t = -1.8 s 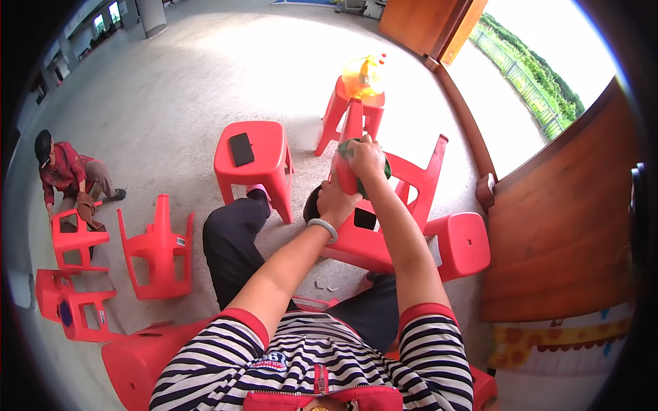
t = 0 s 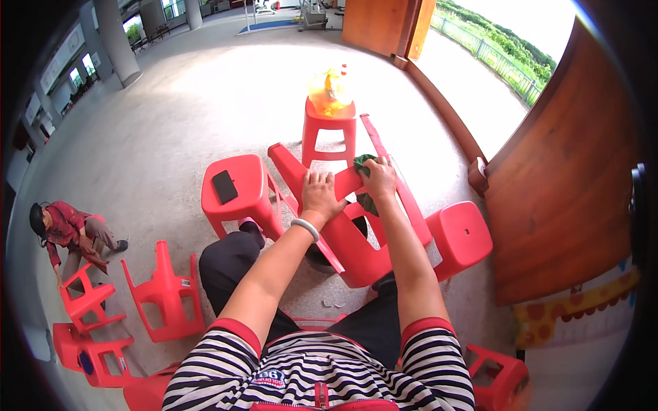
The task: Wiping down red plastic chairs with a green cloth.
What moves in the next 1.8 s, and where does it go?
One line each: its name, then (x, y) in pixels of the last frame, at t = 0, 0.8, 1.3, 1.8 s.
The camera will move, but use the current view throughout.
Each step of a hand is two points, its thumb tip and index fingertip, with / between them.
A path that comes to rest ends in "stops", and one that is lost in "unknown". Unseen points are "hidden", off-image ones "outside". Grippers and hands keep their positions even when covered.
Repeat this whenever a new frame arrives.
left hand: (343, 198)/(328, 171) (343, 203)/(325, 184) stops

